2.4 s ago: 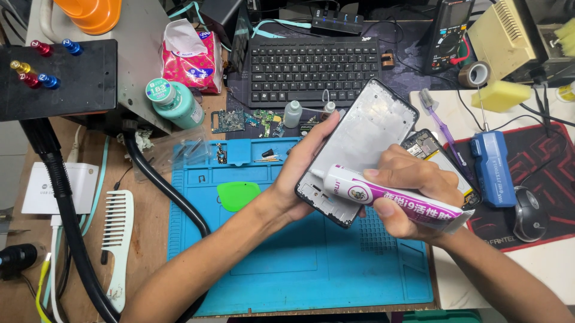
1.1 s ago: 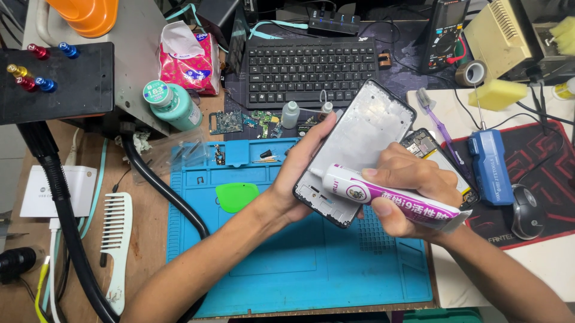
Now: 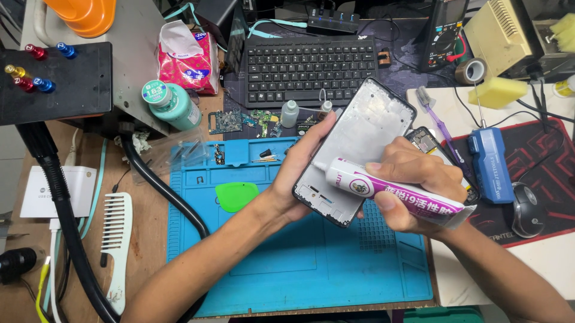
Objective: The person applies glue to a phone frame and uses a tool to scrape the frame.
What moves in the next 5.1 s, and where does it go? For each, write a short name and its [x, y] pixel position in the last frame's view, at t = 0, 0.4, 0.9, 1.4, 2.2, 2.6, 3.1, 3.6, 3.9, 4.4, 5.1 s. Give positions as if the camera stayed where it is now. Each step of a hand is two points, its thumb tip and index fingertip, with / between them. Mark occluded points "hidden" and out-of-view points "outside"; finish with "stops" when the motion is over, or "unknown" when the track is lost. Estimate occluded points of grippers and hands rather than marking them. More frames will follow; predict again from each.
silver phone frame with black rim: [354, 153] [352, 160] stops
purple and white glue tube: [395, 194] [411, 186] [407, 180] [403, 178] [397, 186] [399, 179] [394, 188] [395, 186] [394, 190] [392, 191] [391, 195]
left hand: [338, 113]/[380, 144] [332, 124]/[381, 146] [328, 126]/[376, 142] [328, 126]/[374, 141] [328, 125]/[382, 142] [326, 124]/[371, 138] [328, 124]/[379, 141] [328, 124]/[379, 142] [328, 124]/[375, 135] [326, 124]/[372, 140] [325, 124]/[362, 143]
right hand: [374, 190]/[370, 168] [394, 183]/[394, 164] [390, 171]/[396, 161] [384, 173]/[387, 158] [376, 179]/[382, 164] [380, 173]/[384, 158] [374, 182]/[376, 164] [374, 179]/[380, 165] [374, 183]/[377, 167] [372, 187]/[372, 169] [370, 191]/[369, 172]

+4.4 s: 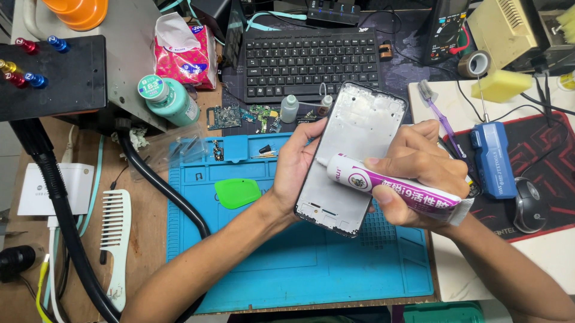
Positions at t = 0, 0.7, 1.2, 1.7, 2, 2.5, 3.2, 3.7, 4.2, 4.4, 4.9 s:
silver phone frame with black rim: [350, 159] [350, 158] [350, 158] [350, 159] [350, 158] [351, 157] [352, 161] [348, 168] [348, 178] stops
purple and white glue tube: [395, 189] [394, 193] [391, 196] [389, 199] [389, 198] [387, 201] [449, 152] [415, 160] [416, 150] stops
left hand: [327, 120]/[374, 136] [326, 120]/[364, 140] [327, 120]/[367, 136] [326, 120]/[362, 137] [326, 120]/[362, 139] [327, 120]/[362, 137] [330, 122]/[386, 138] [327, 115]/[385, 138] [337, 119]/[383, 101] stops
right hand: [374, 185]/[374, 166] [373, 189]/[372, 170] [370, 191]/[369, 171] [368, 194]/[366, 175] [367, 194]/[366, 175] [367, 199]/[364, 179] [438, 149]/[414, 129] [405, 158]/[413, 137] [405, 145]/[409, 125] stops

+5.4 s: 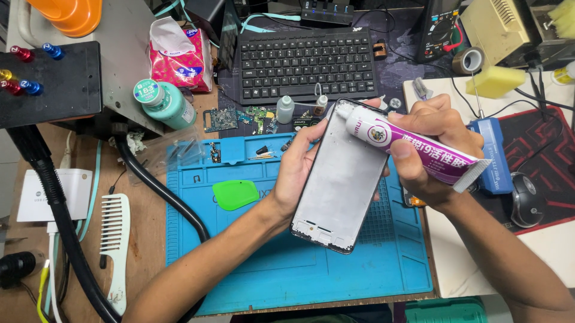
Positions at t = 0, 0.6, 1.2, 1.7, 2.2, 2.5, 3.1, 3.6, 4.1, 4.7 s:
silver phone frame with black rim: [342, 175] [341, 169] [334, 172] [340, 195] [344, 196] stops
purple and white glue tube: [411, 146] [417, 151] [451, 159] [413, 197] [397, 204] [396, 202] [398, 199] [402, 192] stops
left hand: [330, 118]/[376, 103] [326, 113]/[373, 96] [315, 122]/[352, 93] [315, 143]/[361, 119] [319, 144]/[370, 157] [321, 145]/[368, 149] [322, 147]/[373, 161] stops
right hand: [399, 141]/[401, 122] [405, 147]/[397, 129] [437, 155]/[428, 133] [392, 198]/[388, 175] [377, 207]/[370, 180] [377, 204]/[370, 177] [377, 200]/[372, 176] [380, 193]/[376, 172] stops

